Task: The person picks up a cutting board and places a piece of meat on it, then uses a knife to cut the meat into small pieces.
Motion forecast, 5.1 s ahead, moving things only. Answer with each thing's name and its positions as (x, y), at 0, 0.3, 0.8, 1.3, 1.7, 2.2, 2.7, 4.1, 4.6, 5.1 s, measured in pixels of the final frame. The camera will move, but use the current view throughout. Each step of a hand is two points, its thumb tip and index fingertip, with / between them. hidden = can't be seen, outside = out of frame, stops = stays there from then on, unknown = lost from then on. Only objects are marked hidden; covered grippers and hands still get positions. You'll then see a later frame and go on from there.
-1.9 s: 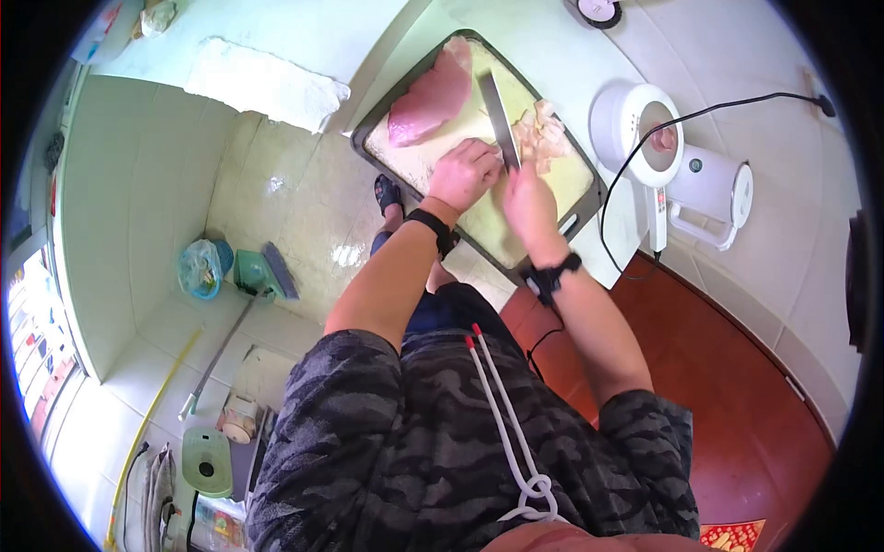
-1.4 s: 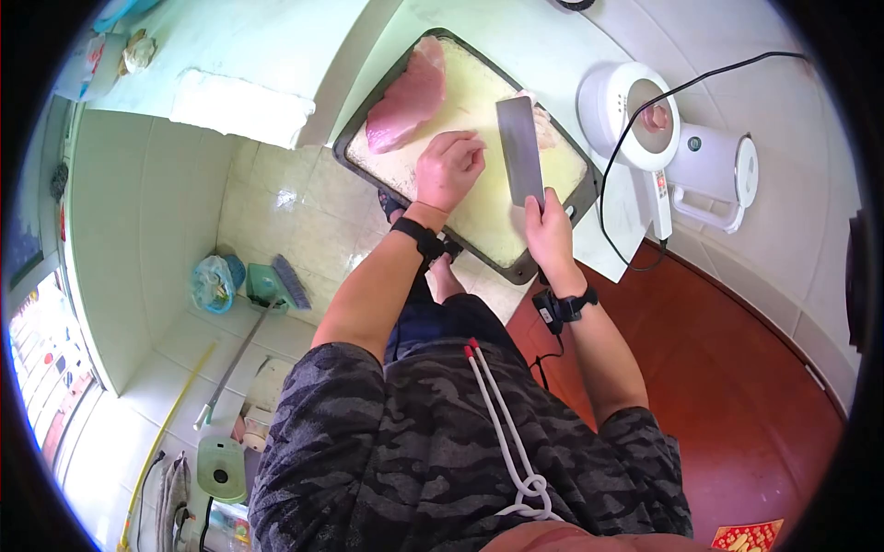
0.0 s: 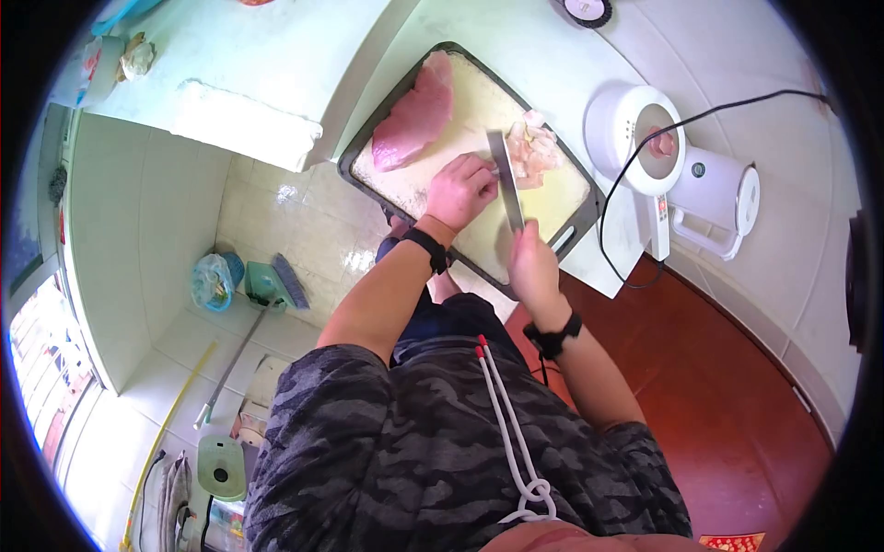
steel cleaver: (506, 181) (498, 158) (506, 186) (519, 159) (501, 171) (491, 152) (480, 121) (521, 169) (501, 188) (481, 137)
right hand: (516, 233)/(523, 229) (511, 210)/(519, 209) (518, 235)/(527, 234) (527, 207)/(534, 200) (516, 227)/(524, 222) (504, 212)/(513, 203) (495, 174)/(504, 171) (529, 224)/(535, 218) (518, 243)/(524, 236) (500, 185)/(510, 184)

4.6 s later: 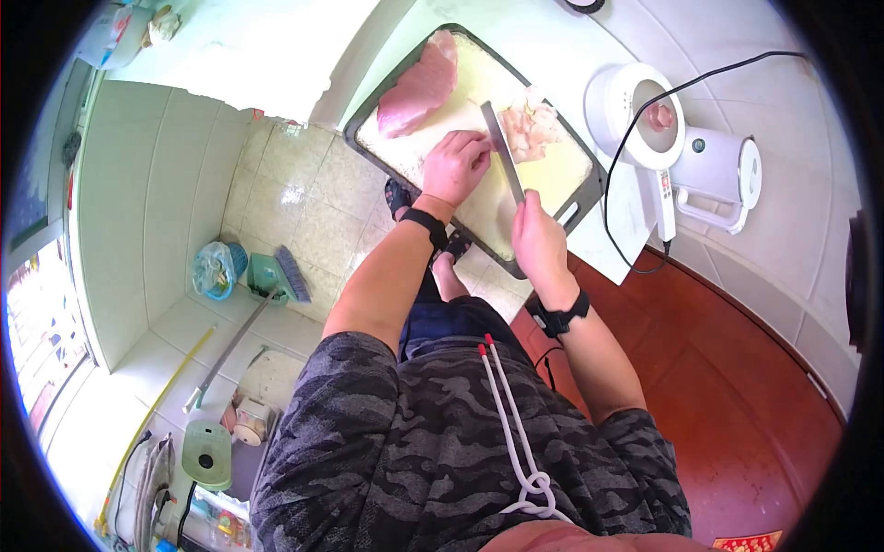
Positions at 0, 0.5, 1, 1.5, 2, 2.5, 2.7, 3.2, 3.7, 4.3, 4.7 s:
steel cleaver: (503, 153) (482, 106) (483, 99) (488, 115) (525, 133) (505, 151) (511, 169) (491, 116) (490, 112) (513, 186) (511, 127)
right hand: (520, 207)/(527, 202) (501, 150)/(512, 150) (499, 145)/(511, 146) (502, 163)/(511, 163) (533, 192)/(539, 175) (520, 208)/(527, 191) (526, 227)/(532, 217) (506, 171)/(516, 167) (504, 161)/(515, 162) (521, 227)/(531, 225) (522, 175)/(531, 175)

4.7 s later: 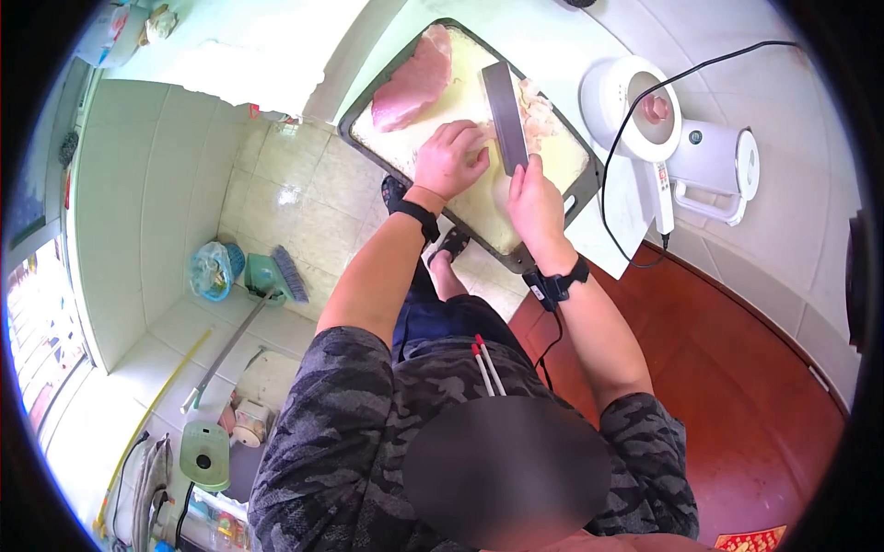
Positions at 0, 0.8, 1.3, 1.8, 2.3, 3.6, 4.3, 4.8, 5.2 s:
steel cleaver: (506, 119) (493, 142) (490, 128) (490, 134) (491, 125) (478, 115) (493, 150) (498, 166) (507, 113)
small strip of raw meat: (485, 137) (480, 134) (481, 137) (479, 134) (482, 139) (477, 146) (479, 140) (478, 138) (472, 150)
right hand: (517, 167)/(527, 167) (507, 197)/(515, 192) (500, 180)/(510, 176) (500, 186)/(512, 181) (502, 175)/(513, 174) (493, 166)/(503, 163) (505, 198)/(515, 198) (508, 214)/(519, 210) (517, 160)/(524, 148)

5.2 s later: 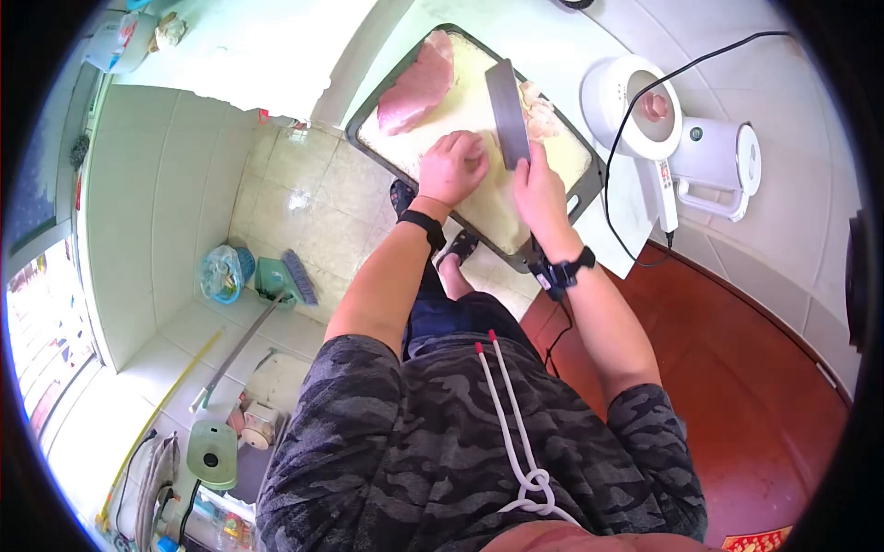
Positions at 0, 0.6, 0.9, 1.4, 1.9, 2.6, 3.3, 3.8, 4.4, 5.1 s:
steel cleaver: (508, 115) (494, 152) (502, 165) (496, 150) (497, 157) (471, 98) (496, 159) (498, 175) (512, 140) (488, 160)
right hand: (519, 160)/(526, 148) (513, 207)/(518, 190) (518, 223)/(525, 216) (514, 202)/(522, 199) (513, 214)/(521, 207) (486, 150)/(495, 146) (508, 206)/(520, 202) (507, 217)/(518, 210) (518, 187)/(527, 182) (498, 218)/(507, 215)

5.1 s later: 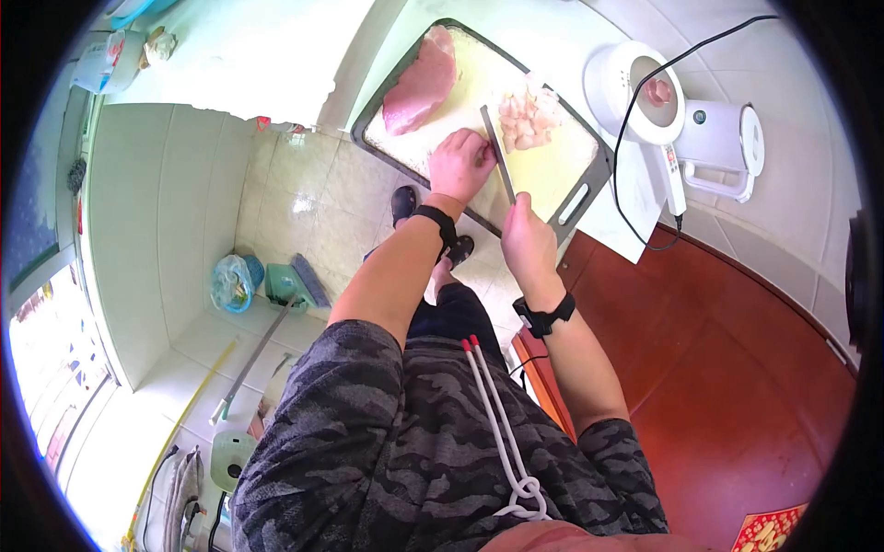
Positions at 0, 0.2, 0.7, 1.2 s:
steel cleaver: (497, 155) (504, 170) (506, 180) (508, 182)

